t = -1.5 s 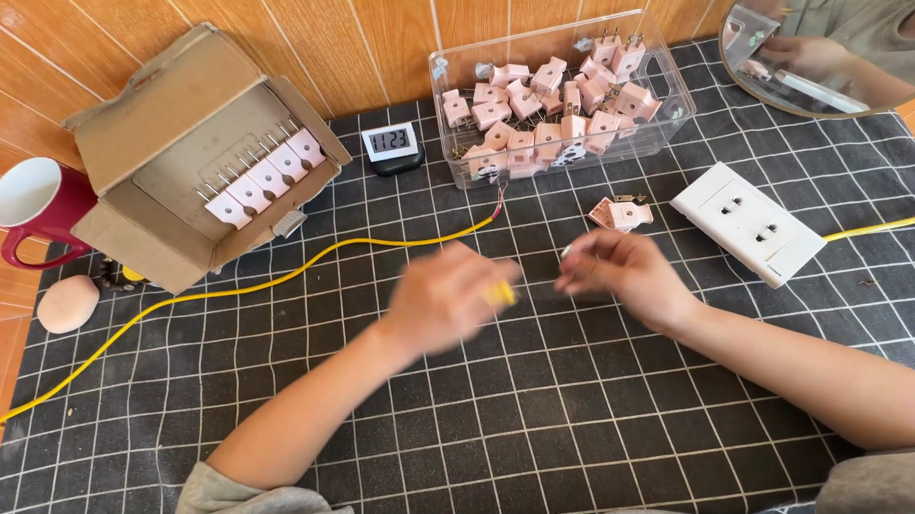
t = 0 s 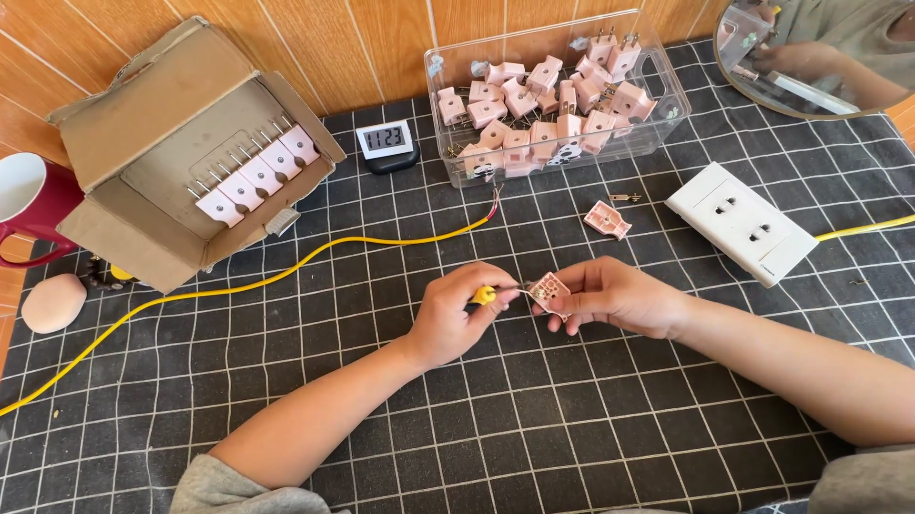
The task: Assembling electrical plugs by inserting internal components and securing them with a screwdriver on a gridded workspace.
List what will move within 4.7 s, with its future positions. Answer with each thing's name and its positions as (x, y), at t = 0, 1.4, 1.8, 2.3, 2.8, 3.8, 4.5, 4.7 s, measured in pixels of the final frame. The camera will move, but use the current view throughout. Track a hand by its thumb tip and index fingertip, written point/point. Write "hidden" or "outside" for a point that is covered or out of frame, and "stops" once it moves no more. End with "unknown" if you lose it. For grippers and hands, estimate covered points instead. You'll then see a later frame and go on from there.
yellow and blue screwdriver: (488, 294) (509, 270) stops
pink plug body with prongs: (549, 291) (593, 239) (593, 237) (589, 247) (589, 247) (588, 250) (632, 186) (652, 174)
left hand: (512, 291)/(515, 290) (503, 284)/(505, 259) (502, 284)/(502, 268) (502, 280)/(506, 268) (504, 282)/(514, 260) (505, 290)/(510, 265) (501, 276)/(513, 257) (499, 278)/(510, 259)
right hand: (552, 304)/(533, 294) (578, 245)/(569, 228) (583, 244)/(574, 224) (585, 249)/(576, 229) (584, 252)/(577, 234) (581, 253)/(576, 237) (628, 192)/(616, 209) (646, 168)/(635, 183)

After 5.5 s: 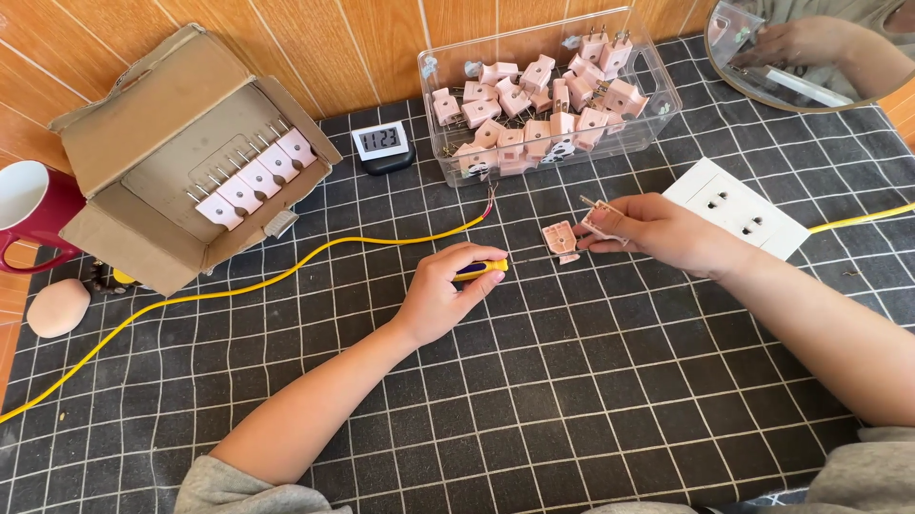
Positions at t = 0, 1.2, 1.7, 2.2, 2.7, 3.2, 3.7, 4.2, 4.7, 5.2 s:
yellow and blue screwdriver: (502, 264) (493, 278) (490, 281) (490, 285) (475, 287) (490, 300) (455, 256) (471, 237) (477, 258) (476, 263)
pink plug body with prongs: (603, 221) (631, 193) (621, 203) (546, 256) (549, 253) (536, 288) (538, 272) (553, 242) stops
pink plug cover half: (560, 240) (574, 215) stops
small metal plug pin: hidden (609, 225) (593, 243) (515, 274) (511, 268) (520, 282) hidden hidden hidden hidden
left hand: (498, 272)/(506, 254) (502, 286)/(507, 273) (503, 285)/(509, 270) (499, 284)/(510, 262) (496, 271)/(507, 261) (507, 285)/(515, 282) (476, 254)/(479, 232) (461, 253)/(470, 229) (473, 263)/(478, 257) (472, 266)/(475, 264)
right hand: (592, 208)/(583, 227) (621, 189)/(614, 207) (610, 194)/(599, 216) (545, 247)/(523, 259) (543, 240)/(544, 270) (529, 288)/(529, 309) (529, 276)/(522, 288) (546, 240)/(536, 245) stops

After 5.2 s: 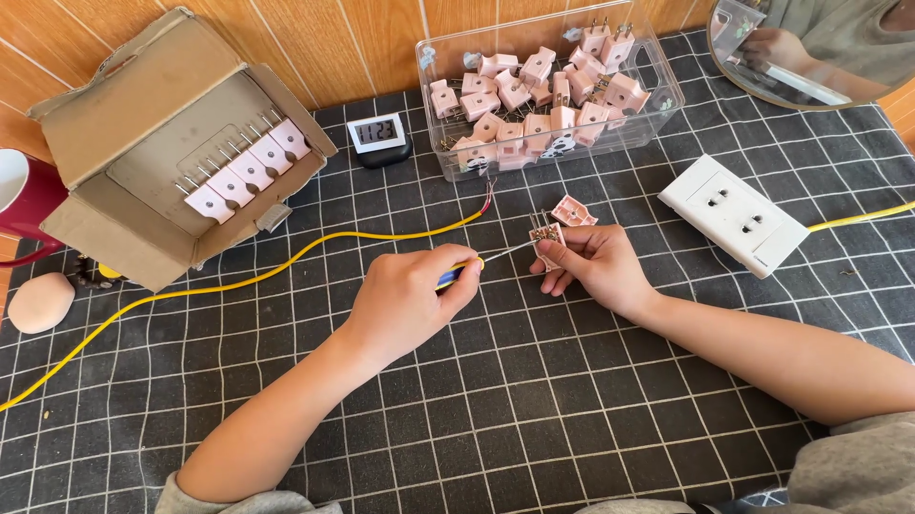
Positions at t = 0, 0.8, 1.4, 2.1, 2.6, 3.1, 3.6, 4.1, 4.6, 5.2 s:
yellow and blue screwdriver: (476, 264) (480, 271) (482, 275) (476, 248) (473, 245) stops
pink plug body with prongs: (549, 244) (547, 248) (545, 253) (581, 204) (544, 252) (549, 255) (543, 263) (535, 262) (543, 249) (536, 260)
pink plug cover half: (573, 213) (573, 213) (573, 213) (567, 215) (536, 258) (528, 288) (525, 300) (516, 272) (514, 263) (512, 271)
left hand: (472, 266)/(474, 264) (475, 280)/(477, 268) (488, 286)/(480, 261) (473, 254)/(473, 246) (469, 251)/(473, 242) (520, 305)/(526, 284) (515, 297)/(512, 295) (499, 272)/(505, 269) (494, 265)/(494, 255) (514, 289)/(506, 247)
right hand: (542, 244)/(531, 245) (540, 252)/(531, 250) (539, 256)/(529, 257) (580, 210)/(576, 205) (552, 269)/(547, 265) (545, 260)/(536, 263) (539, 266)/(529, 266) (533, 256)/(510, 268) (544, 245)/(526, 247) (526, 258)/(516, 257)

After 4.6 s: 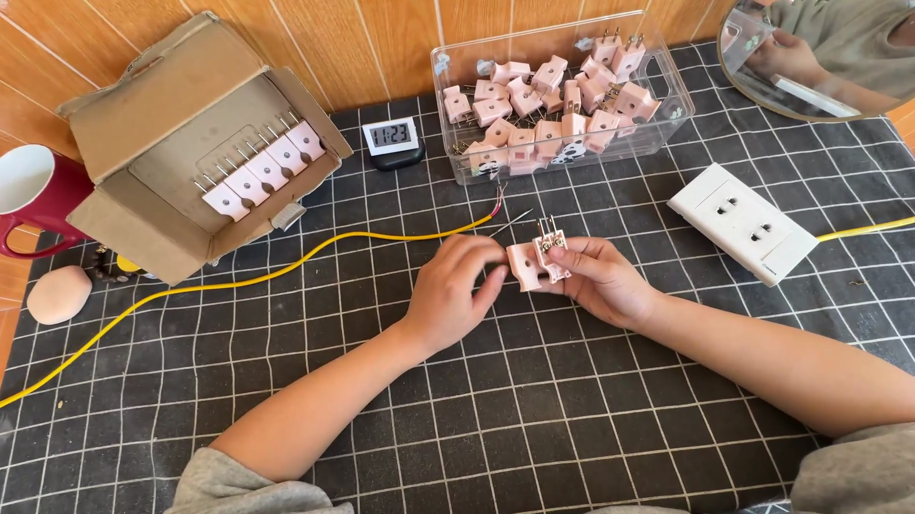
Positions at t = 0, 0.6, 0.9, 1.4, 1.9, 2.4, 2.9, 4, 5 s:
yellow and blue screwdriver: (490, 237) (490, 237) (490, 237) (490, 237) (490, 237) (478, 247) (494, 240) (501, 255) (497, 263)
pink plug body with prongs: (552, 254) (544, 265) (551, 253) (532, 271) (535, 278) (620, 188) (547, 275) (554, 236) (546, 243)
pink plug cover half: (523, 267) (520, 275) (513, 268) (524, 273) (529, 281) (617, 191) (544, 278) (552, 239) (542, 246)
left hand: (503, 268)/(504, 258) (523, 292)/(515, 250) (516, 287)/(513, 246) (527, 294)/(525, 247) (531, 300)/(533, 257) (478, 266)/(494, 250) (473, 261)/(491, 239) (490, 271)/(490, 264) (500, 283)/(504, 268)
right hand: (552, 250)/(534, 252) (535, 262)/(524, 261) (545, 251)/(532, 251) (541, 261)/(518, 256) (528, 293)/(516, 265) (611, 206)/(628, 204) (543, 278)/(525, 269) (543, 253)/(537, 234) (539, 259)/(535, 240)

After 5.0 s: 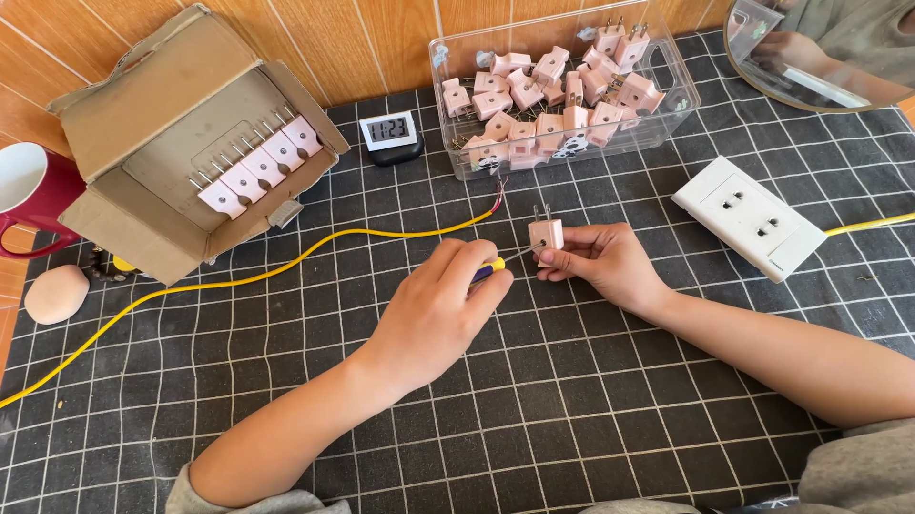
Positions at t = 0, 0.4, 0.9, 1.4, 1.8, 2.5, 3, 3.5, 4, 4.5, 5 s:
yellow and blue screwdriver: (496, 264) (490, 269) (502, 270) (494, 262) (498, 265) (499, 269) (504, 271) (486, 265) (488, 265) (513, 286) (511, 296)
pink plug body with prongs: (548, 238) (549, 236) (548, 237) (548, 238) (549, 236) (549, 237) (549, 238) (546, 241) (547, 241) (600, 228) (591, 236)
pink plug cover half: (543, 241) (545, 239) (543, 240) (543, 241) (545, 239) (546, 240) (545, 241) (542, 244) (543, 244) (593, 231) (585, 239)
left hand: (501, 280)/(505, 265) (497, 278)/(490, 255) (510, 284)/(517, 263) (497, 273)/(494, 245) (500, 283)/(510, 261) (506, 286)/(513, 266) (515, 288)/(517, 272) (500, 282)/(492, 241) (491, 278)/(482, 252) (513, 288)/(533, 285) (507, 283)/(543, 284)
right hand: (540, 255)/(536, 236) (541, 253)/(536, 235) (542, 253)/(538, 235) (543, 253)/(538, 236) (543, 252)/(538, 235) (543, 254)/(538, 237) (544, 253)/(539, 237) (542, 257)/(537, 241) (545, 255)/(542, 239) (583, 253)/(598, 215) (585, 258)/(595, 222)

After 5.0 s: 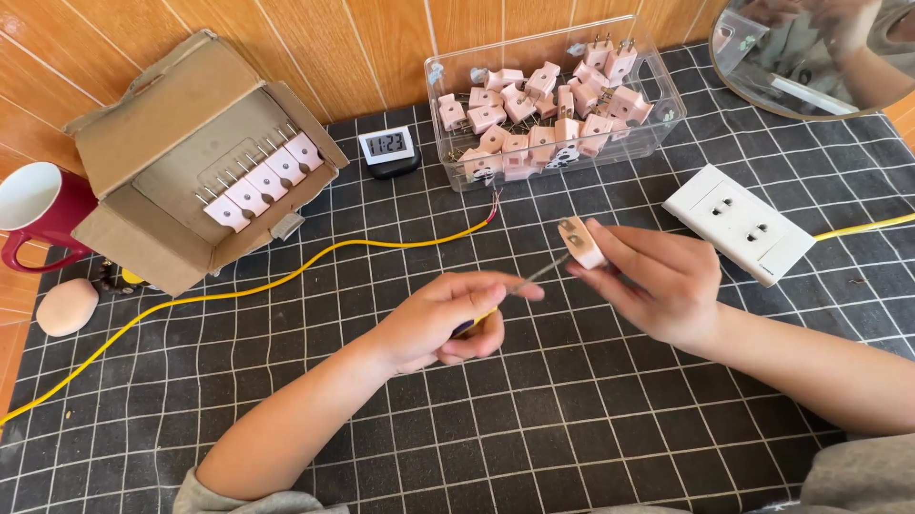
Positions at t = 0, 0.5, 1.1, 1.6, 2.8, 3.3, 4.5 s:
yellow and blue screwdriver: (500, 298) (513, 278) (513, 289) (522, 313) (498, 286) stops
pink plug body with prongs: (582, 243) (562, 243) (567, 246) (580, 265) (538, 303) (527, 298) (529, 305)
pink plug cover half: (576, 246) (558, 246) (562, 249) (575, 268) (536, 306) (524, 298) (525, 303)
left hand: (502, 288)/(537, 289) (499, 297)/(519, 269) (505, 302)/(521, 275) (514, 314)/(536, 307) (524, 308)/(529, 278) (520, 304)/(517, 275) (527, 310)/(523, 277)
right hand: (577, 263)/(584, 228) (562, 263)/(564, 236) (571, 267)/(574, 240) (586, 290)/(587, 254) (536, 309)/(524, 296) (544, 321)/(537, 285) (544, 324)/(537, 299)

